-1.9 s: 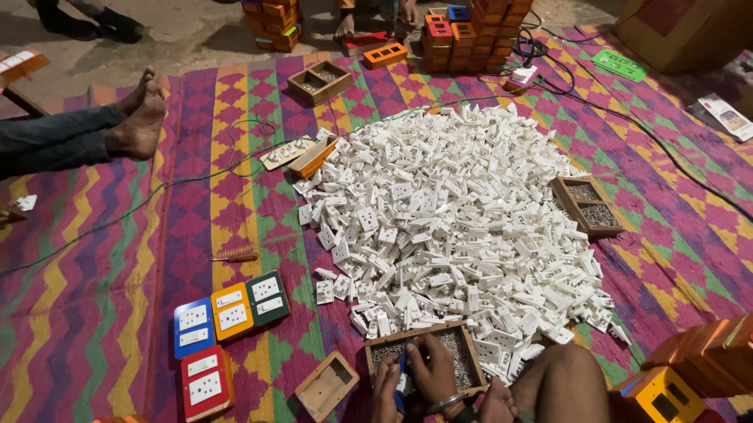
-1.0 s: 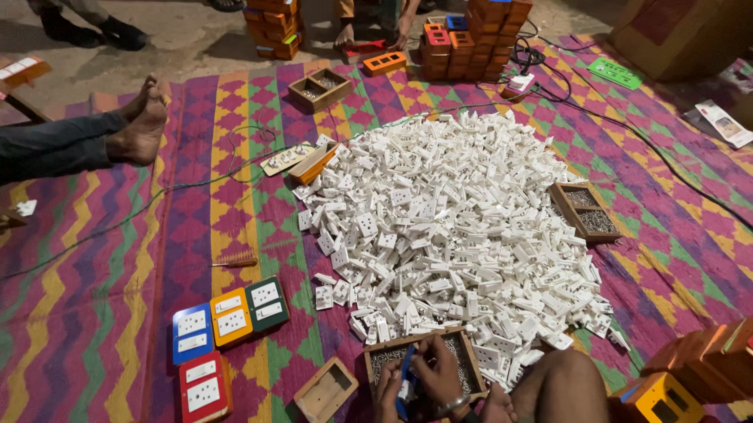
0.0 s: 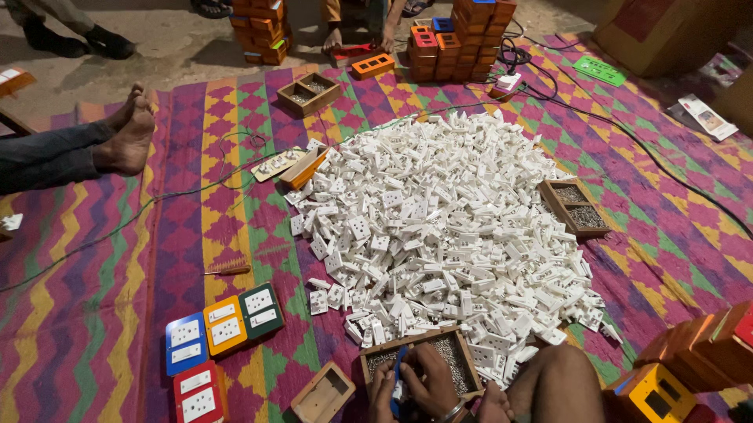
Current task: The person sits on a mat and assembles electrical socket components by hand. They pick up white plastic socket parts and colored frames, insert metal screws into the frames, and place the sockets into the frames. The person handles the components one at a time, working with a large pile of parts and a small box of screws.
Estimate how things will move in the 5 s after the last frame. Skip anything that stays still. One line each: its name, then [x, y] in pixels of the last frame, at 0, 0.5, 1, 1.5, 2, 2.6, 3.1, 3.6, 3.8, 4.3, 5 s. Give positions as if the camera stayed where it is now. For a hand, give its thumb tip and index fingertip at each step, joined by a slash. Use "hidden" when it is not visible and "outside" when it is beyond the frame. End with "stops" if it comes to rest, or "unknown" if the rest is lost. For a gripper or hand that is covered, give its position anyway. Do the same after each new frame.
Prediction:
blue faceplate with white socket and switch: [398, 381] [401, 381] [404, 377] [409, 375] [406, 385] [319, 402] [281, 384] [225, 384] [225, 382] [225, 384] [236, 391]
small wooden socket box: [322, 394] [322, 394] [322, 394] [322, 394] [322, 394] [310, 417] [276, 401] [226, 395] [226, 392] [227, 394] hidden
left hand: [388, 370]/[397, 362] [393, 373]/[402, 367] [396, 373]/[402, 367] [402, 376]/[405, 369] [415, 409]/[396, 364] outside/[298, 382] [305, 389]/[259, 374] [251, 366]/[194, 386] [250, 363]/[189, 384] [252, 367]/[208, 365] [259, 378]/[243, 363]
right hand: [404, 366]/[411, 361] [407, 362]/[415, 357] [414, 358]/[420, 352] [416, 356]/[422, 350] [427, 370]/[423, 360] [407, 377]/[409, 365] [405, 386]/[407, 373] [395, 396]/[399, 382] [395, 397]/[400, 385] [394, 402]/[398, 391] [410, 407]/[409, 394]

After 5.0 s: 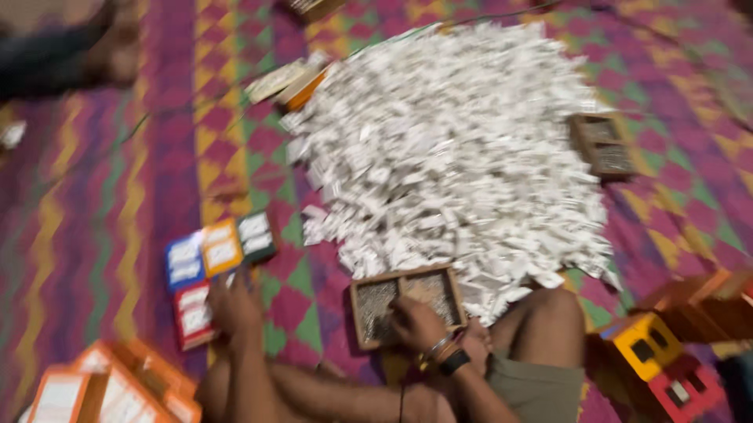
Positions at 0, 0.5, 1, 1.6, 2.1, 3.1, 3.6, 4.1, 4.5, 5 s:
blue faceplate with white socket and switch: [235, 291] [244, 278] [253, 265] [221, 286] stops
yellow faceplate with two cutouts: [647, 345] [647, 345] [650, 337] [595, 327] [353, 335] [296, 287] [287, 285] [298, 292] [295, 283] [368, 300]
small wooden socket box: [627, 343] [627, 343] [629, 336] [608, 332] [359, 345] [297, 298] [302, 298] [300, 303] [307, 294] [292, 292]
right hand: [392, 320]/[393, 309] [607, 294]/[620, 291] [599, 346]/[657, 335] [564, 348]/[597, 319] [378, 331]/[350, 321] [382, 316]/[379, 284] [385, 317]/[381, 290] [386, 317]/[381, 295] [384, 310]/[387, 286] [383, 277]/[383, 281]

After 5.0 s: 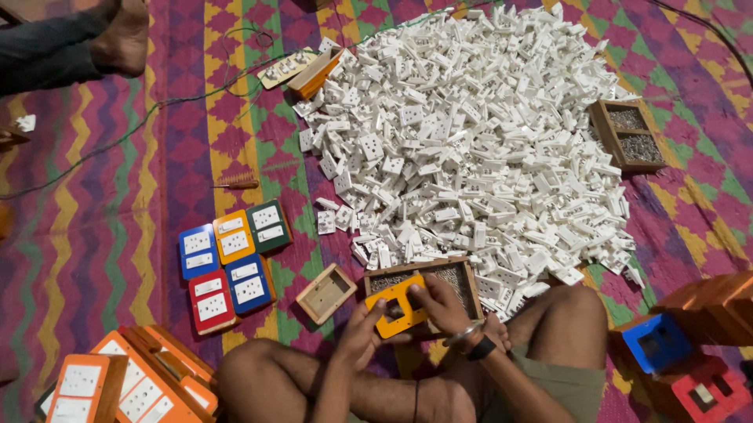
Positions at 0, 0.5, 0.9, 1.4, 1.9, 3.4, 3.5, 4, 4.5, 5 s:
yellow faceplate with two cutouts: [398, 307] [374, 298] [372, 284] [387, 281] [381, 288] [370, 288] [369, 288] [366, 287] [368, 286] [376, 284]
white plastic socket insert: hidden hidden [389, 256] [374, 285] [372, 292] [366, 294] [364, 294] [361, 294] [363, 292] [370, 292]
left hand: [383, 301]/[388, 287] [354, 294]/[367, 278] [350, 282]/[366, 265] [361, 286]/[376, 269] [367, 292]/[376, 277] [353, 288]/[368, 275] [351, 287]/[367, 275] [347, 286]/[365, 274] [350, 285]/[366, 273] [356, 284]/[378, 280]
right hand: [415, 284]/[414, 288] [388, 176]/[377, 169] [384, 264]/[392, 246] [370, 299]/[385, 285] [373, 314]/[374, 296] [407, 314]/[410, 305] [394, 325]/[394, 313] [394, 313]/[394, 308] [388, 310]/[389, 304] [385, 305]/[381, 303]

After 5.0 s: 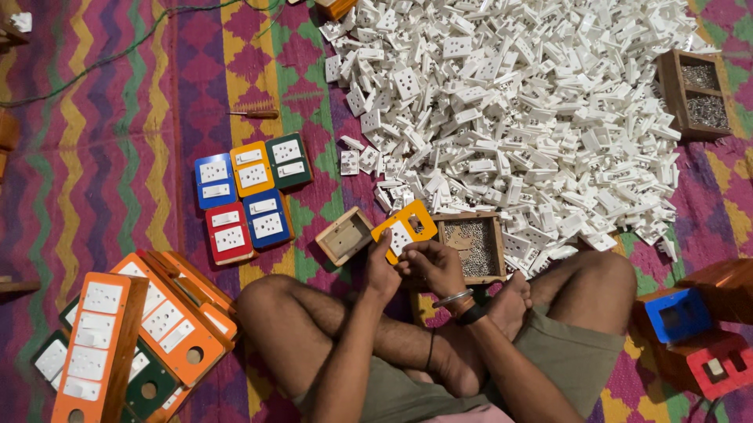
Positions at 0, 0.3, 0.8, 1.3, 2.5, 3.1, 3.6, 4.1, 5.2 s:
yellow faceplate with two cutouts: [405, 230] [408, 231] [387, 225] [390, 227] [414, 238] [415, 234] [415, 233] [416, 242] [440, 234]
white plastic socket insert: [398, 237] [400, 237] [382, 232] [385, 233] [407, 244] [409, 240] [410, 238] [408, 247] [431, 239]
left hand: [385, 228]/[407, 226] [391, 232]/[407, 228] [371, 228]/[384, 218] [373, 226]/[388, 215] [396, 234]/[413, 233] [402, 236]/[415, 225] [406, 237]/[414, 228] [396, 234]/[411, 223] [421, 242]/[417, 226]
right hand: [412, 252]/[407, 250] [411, 251]/[409, 248] [437, 246]/[445, 245] [448, 250]/[448, 247] [418, 237]/[417, 234] [417, 239]/[420, 237] [416, 241]/[420, 245] [421, 238]/[441, 244] [488, 219]/[483, 217]

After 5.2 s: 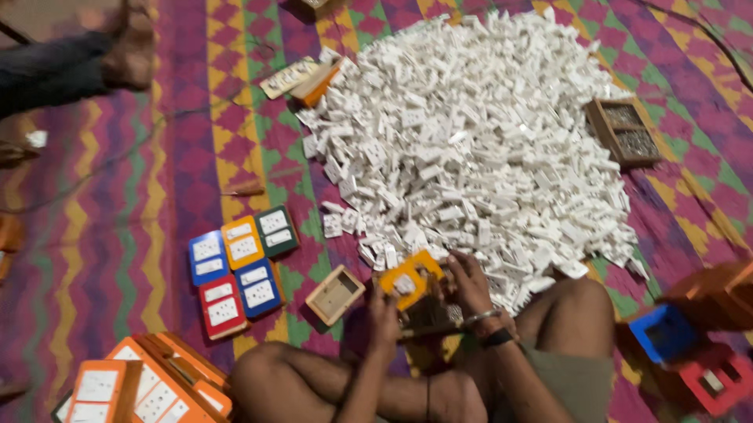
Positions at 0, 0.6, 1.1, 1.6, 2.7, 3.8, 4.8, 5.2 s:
yellow faceplate with two cutouts: [411, 280] [381, 275] [391, 275] [393, 282] [384, 278] [389, 278] [404, 284] [406, 285]
white plastic socket insert: [404, 286] [376, 284] [387, 283] [389, 290] [381, 287] [386, 285] [402, 296] [404, 297]
left hand: [394, 290]/[389, 274] [371, 292]/[367, 282] [381, 292]/[375, 277] [386, 299]/[381, 290] [377, 298]/[370, 288] [383, 292]/[376, 278] [397, 303]/[390, 288] [399, 304]/[396, 290]
right hand: [451, 260]/[448, 258] [433, 308]/[433, 309] [406, 293]/[405, 294] [403, 296]/[403, 298] [393, 316]/[394, 296] [433, 303]/[430, 303] [407, 289]/[409, 287] [406, 289]/[410, 288]

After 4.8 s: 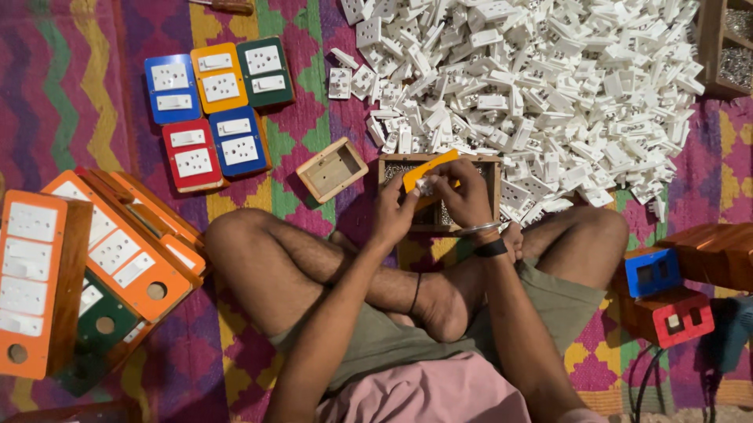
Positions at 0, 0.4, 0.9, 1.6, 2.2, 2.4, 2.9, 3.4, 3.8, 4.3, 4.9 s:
left hand: [416, 190]/[411, 171] [419, 193]/[418, 176] [419, 192]/[419, 174] [422, 195]/[423, 185] [417, 193]/[417, 174] [418, 195]/[417, 177] [420, 196]/[419, 181] [418, 191]/[419, 175] [420, 191]/[419, 175] [417, 194]/[418, 175] [405, 204]/[418, 187]
right hand: [434, 179]/[437, 177] [434, 179]/[438, 178] [434, 180]/[437, 180] [437, 181]/[447, 183] [432, 174]/[437, 174] [433, 172]/[443, 170] [435, 172]/[443, 171] [434, 171]/[444, 170] [433, 170]/[443, 167] [432, 171]/[439, 171] [442, 164]/[436, 172]

